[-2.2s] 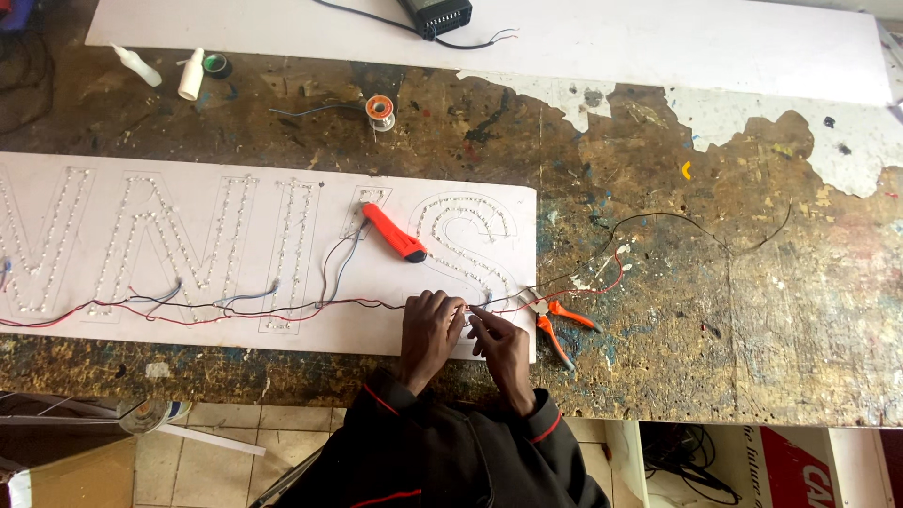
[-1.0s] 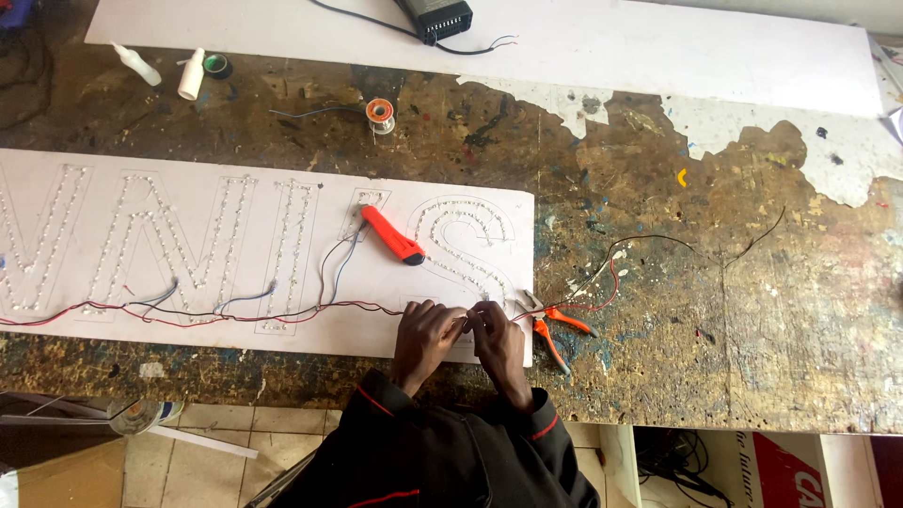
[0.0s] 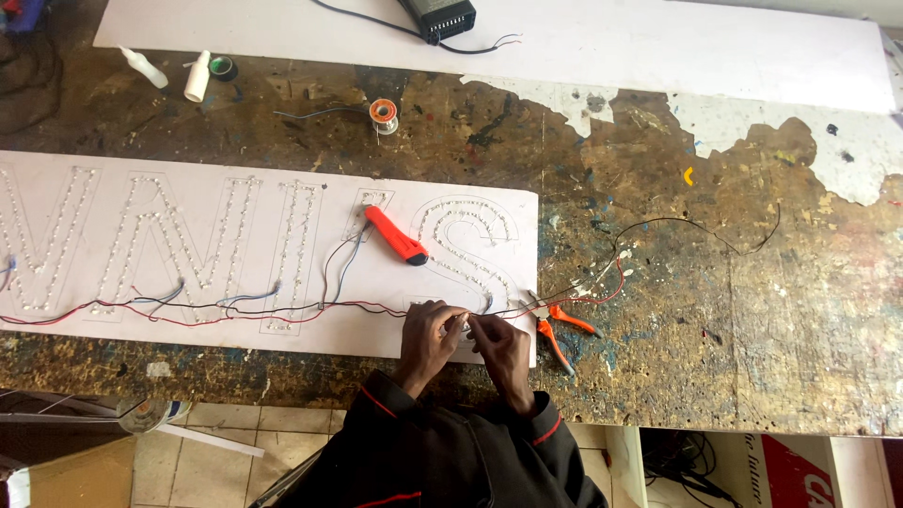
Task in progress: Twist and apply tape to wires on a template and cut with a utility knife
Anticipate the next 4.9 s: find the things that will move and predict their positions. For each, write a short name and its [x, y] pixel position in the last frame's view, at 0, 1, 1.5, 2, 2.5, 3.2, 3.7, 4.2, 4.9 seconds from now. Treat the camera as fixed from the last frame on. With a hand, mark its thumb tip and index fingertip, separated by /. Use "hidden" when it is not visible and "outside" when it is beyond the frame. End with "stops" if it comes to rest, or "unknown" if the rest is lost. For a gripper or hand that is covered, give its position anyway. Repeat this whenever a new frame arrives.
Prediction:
right hand: [466, 321]/[465, 321] [475, 307]/[478, 306] [473, 320]/[472, 310] [475, 314]/[477, 327] [469, 322]/[473, 311] [470, 311]/[474, 319] [472, 319]/[471, 314] [467, 324]/[466, 320] [472, 315]/[473, 322]

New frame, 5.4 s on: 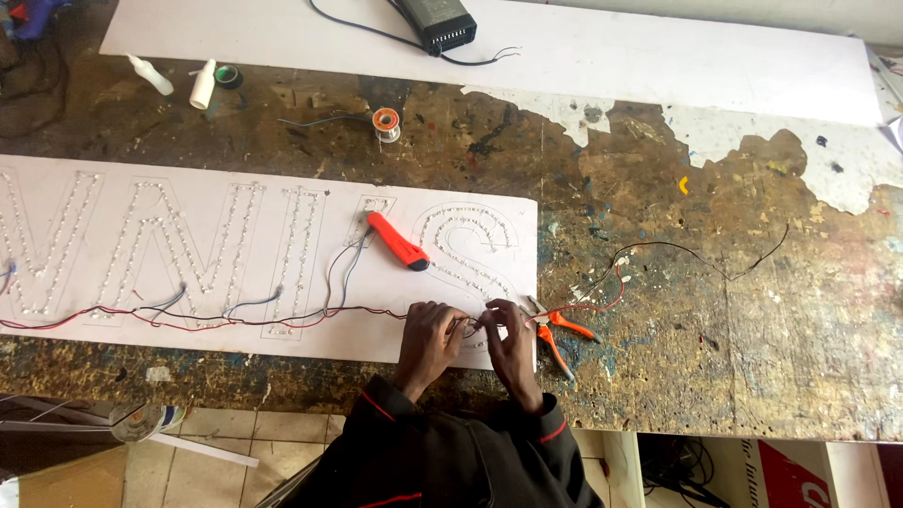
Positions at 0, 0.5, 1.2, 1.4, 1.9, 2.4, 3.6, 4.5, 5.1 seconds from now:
red and black wires: [384, 312] [381, 314] [380, 312] [383, 313] [385, 311] [385, 315] [386, 315] [381, 313] [417, 329]
orange-handled pliers: [547, 325] [547, 325] [547, 325] [547, 325] [547, 325] [547, 325] [546, 314] [472, 273] [472, 273]
left hand: [467, 321]/[464, 322] [465, 321]/[465, 319] [463, 318]/[465, 319] [464, 323]/[463, 324] [471, 331]/[465, 331] [464, 342]/[462, 331] [473, 353]/[467, 343] [446, 325]/[433, 342] [409, 283]/[372, 258]
right hand: [484, 313]/[482, 308] [473, 319]/[469, 320] [472, 322]/[471, 322] [471, 323]/[470, 325] [485, 315]/[484, 318] [481, 331]/[481, 323] [503, 301]/[494, 302] [403, 267]/[401, 247] [420, 253]/[415, 231]

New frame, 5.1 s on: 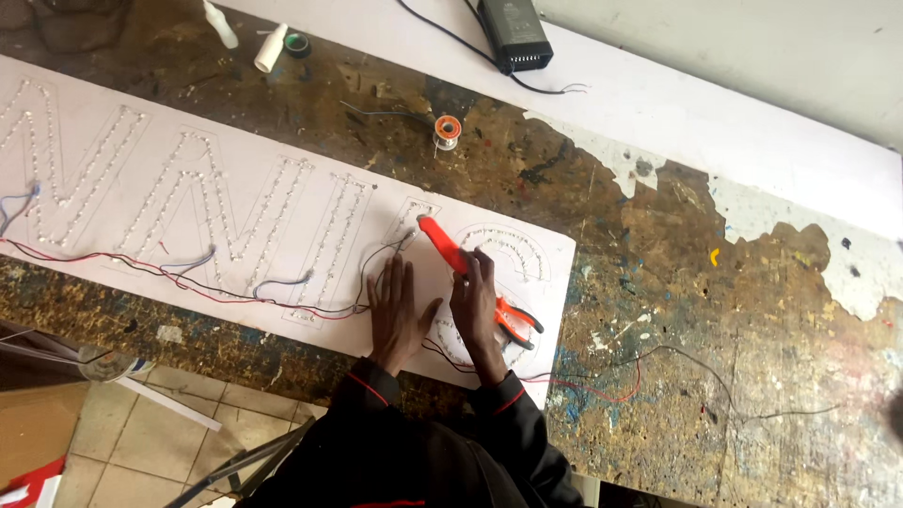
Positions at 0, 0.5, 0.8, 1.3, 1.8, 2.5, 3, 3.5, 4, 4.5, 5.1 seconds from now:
red utility knife: [446, 247] [414, 225] [358, 176] [312, 128] [320, 118] [311, 69] [311, 71] [300, 72] [265, 20] [282, 107] [280, 184]
black tape roll with green core: [296, 45] [296, 45] [296, 45] [296, 45] [296, 45] [296, 45] [296, 45] [296, 45] [305, 86] [314, 126] [331, 192]
left hand: [442, 299]/[410, 266] [391, 216]/[364, 183] [352, 190]/[341, 171] [313, 149]/[294, 129] [314, 157]/[307, 133] [330, 128]/[323, 106] [321, 134]/[324, 109] [320, 159]/[322, 131] [325, 133]/[330, 113] [318, 159]/[318, 144] [326, 206]/[331, 175]
right hand: [460, 273]/[460, 250] [428, 257]/[429, 230] [377, 218]/[382, 187] [335, 169]/[342, 148] [335, 158]/[348, 140] [338, 98]/[350, 88] [328, 100]/[346, 89] [323, 104]/[335, 97] [294, 54]/[308, 45] [302, 122]/[322, 124] [321, 183]/[338, 200]

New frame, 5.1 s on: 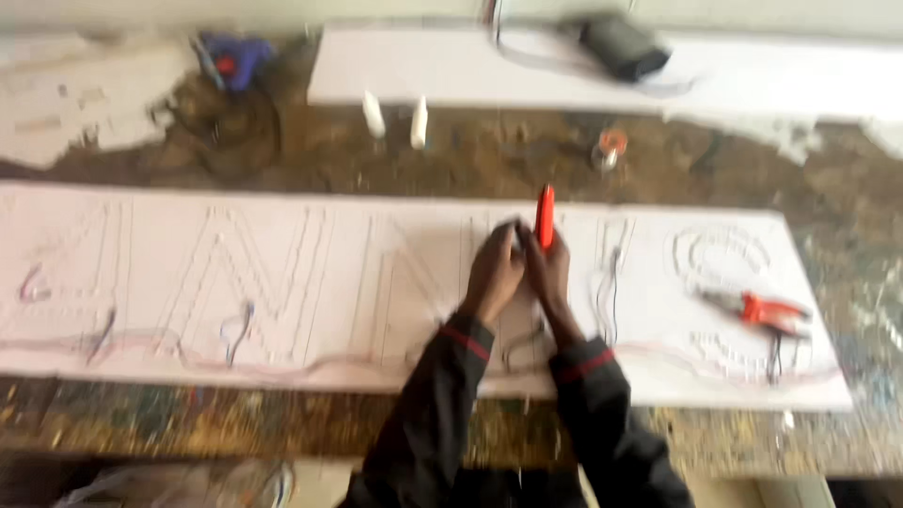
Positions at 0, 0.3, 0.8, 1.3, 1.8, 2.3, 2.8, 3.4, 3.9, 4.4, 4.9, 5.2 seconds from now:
red utility knife: [545, 219] [541, 233] [572, 215] [559, 220] [575, 218] stops
black tape roll with green core: [518, 234] [518, 236] [518, 222] [506, 216] [521, 213] [530, 209] [529, 212] [535, 200] [543, 197] [532, 199] [520, 210] [517, 215]
left hand: [520, 248]/[517, 217] [521, 229]/[517, 218] [488, 222]/[502, 213] [471, 211]/[499, 219] [489, 204]/[513, 213] [511, 204]/[528, 202] [503, 203]/[520, 198] [513, 208]/[516, 194] [533, 216]/[516, 189] [513, 203]/[516, 200] [487, 203]/[507, 210] [489, 205]/[517, 206]
right hand: [520, 225]/[531, 239] [529, 230]/[526, 245] [548, 227]/[553, 221] [544, 224]/[562, 210] [505, 240]/[522, 208] [513, 233]/[535, 202] [509, 234]/[534, 203] [525, 217]/[533, 197] [545, 214]/[531, 197] [533, 220]/[531, 209] [509, 232]/[524, 211] [501, 241]/[516, 218]

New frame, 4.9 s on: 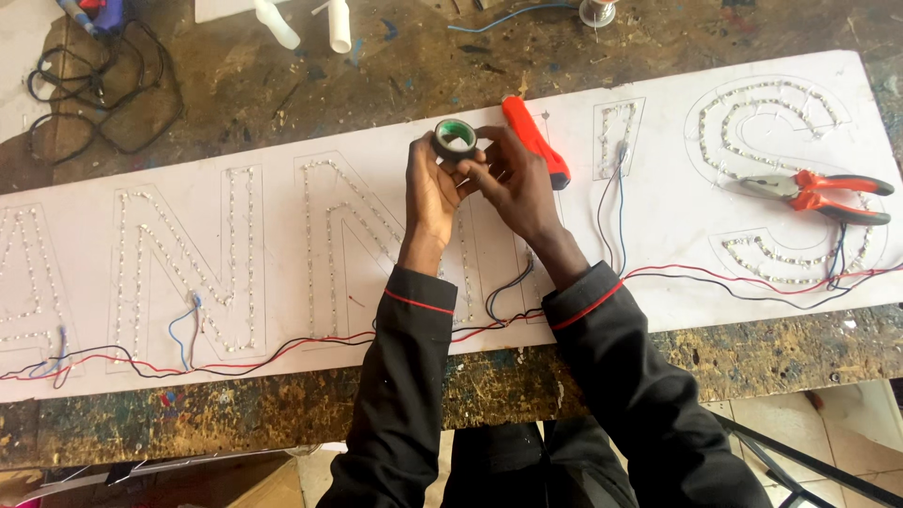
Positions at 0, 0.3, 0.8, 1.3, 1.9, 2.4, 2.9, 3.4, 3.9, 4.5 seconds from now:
black tape roll with green core: [454, 140] [453, 148] [446, 152] [452, 157] [461, 150] [463, 131] [481, 137] [484, 135] stops
left hand: [426, 130]/[457, 132] [430, 133]/[471, 124] [428, 133]/[472, 133] [429, 129]/[449, 137] [430, 127]/[456, 116] [478, 130]/[468, 99] [476, 141]/[490, 97] [482, 156]/[501, 156] [485, 159]/[507, 162] [485, 156]/[508, 155]
right hand: [458, 166]/[476, 132] [452, 178]/[468, 143] [460, 174]/[467, 153] [448, 178]/[468, 137] [468, 152]/[462, 167] [485, 156]/[455, 157] [477, 164]/[467, 140] [484, 164]/[480, 102] [494, 167]/[480, 108] [495, 163]/[479, 115]

